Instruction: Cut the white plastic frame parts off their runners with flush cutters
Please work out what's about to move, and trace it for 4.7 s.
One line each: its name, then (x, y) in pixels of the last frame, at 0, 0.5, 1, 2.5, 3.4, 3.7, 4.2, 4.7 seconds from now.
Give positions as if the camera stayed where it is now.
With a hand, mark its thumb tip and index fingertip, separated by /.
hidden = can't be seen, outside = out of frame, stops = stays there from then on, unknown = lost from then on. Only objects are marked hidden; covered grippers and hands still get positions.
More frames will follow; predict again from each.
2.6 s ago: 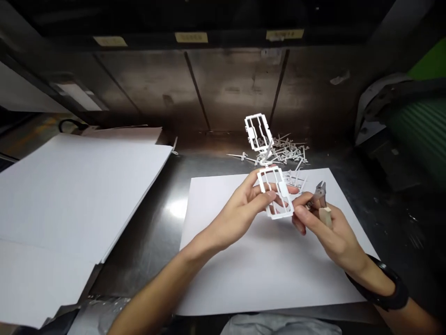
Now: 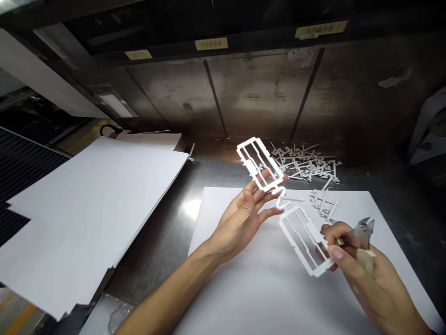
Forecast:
white plastic frame part: (307, 241) (285, 253) (290, 247) (281, 225) (281, 227) (277, 234) (273, 239) (268, 218)
white plastic frame part with runner: (260, 164) (250, 179) (247, 177) (264, 169) (268, 162) (265, 163) (265, 167) (251, 159)
flush cutters with cream handles: (362, 244) (344, 241) (329, 239) (322, 245) (321, 246) (316, 254) (309, 259) (333, 234)
left hand: (250, 185)/(274, 171) (238, 192)/(273, 180) (265, 206)/(296, 192) (269, 196)/(291, 199) (256, 191)/(294, 199) (248, 185)/(288, 197) (262, 193)/(300, 218) (277, 206)/(282, 209)

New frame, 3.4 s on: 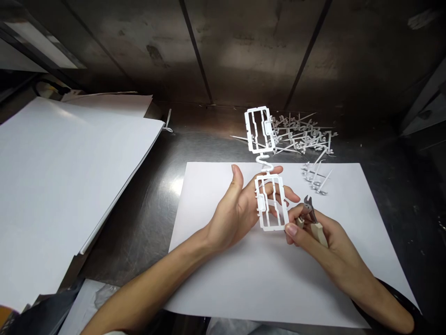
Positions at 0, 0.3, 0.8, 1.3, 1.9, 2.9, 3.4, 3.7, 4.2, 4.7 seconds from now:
white plastic frame part: (272, 202) (268, 210) (263, 215) (259, 193) (263, 203) (265, 205) (268, 210) (268, 211) (268, 213) (250, 215)
white plastic frame part with runner: (260, 129) (256, 131) (256, 135) (239, 125) (278, 139) (337, 177) (347, 186) (335, 186) (336, 189) (265, 171)
flush cutters with cream handles: (312, 220) (307, 227) (299, 232) (325, 206) (314, 213) (306, 223) (309, 230) (307, 229) (304, 231) (300, 235)
left hand: (244, 163)/(287, 172) (235, 156)/(281, 171) (252, 164)/(295, 192) (269, 180)/(274, 183) (261, 169)/(276, 192) (290, 216)/(285, 223) (293, 221)/(287, 234) (291, 220)/(287, 232) (290, 221)/(285, 235) (270, 225)/(263, 236)
right hand: (286, 223)/(291, 235) (282, 226)/(289, 242) (274, 231)/(280, 244) (300, 209)/(296, 207) (296, 212)/(315, 230) (296, 227)/(309, 240) (289, 230)/(300, 252) (290, 233)/(308, 256) (289, 234)/(299, 248) (286, 235)/(313, 260)

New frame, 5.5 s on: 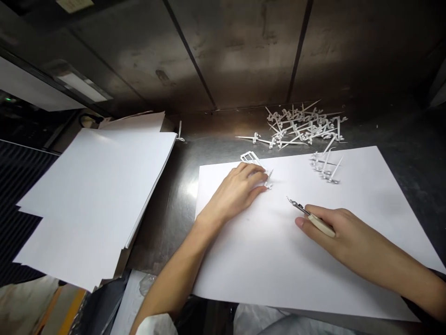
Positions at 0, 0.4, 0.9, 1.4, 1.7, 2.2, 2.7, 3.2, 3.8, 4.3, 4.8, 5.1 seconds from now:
white plastic frame part with runner: (251, 160) (263, 162) (279, 194) (283, 203) (276, 199) (234, 185) (219, 196) (239, 193) (267, 193) (267, 200) (266, 207) (267, 207)
flush cutters with cream handles: (310, 217) (325, 211) (346, 198) (337, 209) (336, 205) (337, 209) (328, 211) (330, 211) (320, 210) (316, 211) (317, 219) (315, 219)
left hand: (267, 190)/(268, 182) (274, 184)/(273, 177) (278, 188)/(281, 160) (257, 164)/(294, 167) (282, 186)/(288, 179) (243, 173)/(249, 170) (240, 178)/(250, 180) (252, 176)/(257, 180) (282, 189)/(284, 192) (285, 202)/(290, 211) (288, 215)/(287, 223) (288, 216)/(286, 224)
right hand: (295, 218)/(325, 236) (305, 208)/(325, 225) (316, 198)/(317, 208) (305, 207)/(304, 216) (306, 207)/(306, 216) (305, 205)/(307, 219) (304, 205)/(303, 219) (301, 211)/(305, 220) (301, 211)/(320, 228) (299, 215)/(307, 226) (299, 222)/(316, 239) (298, 221)/(326, 241)

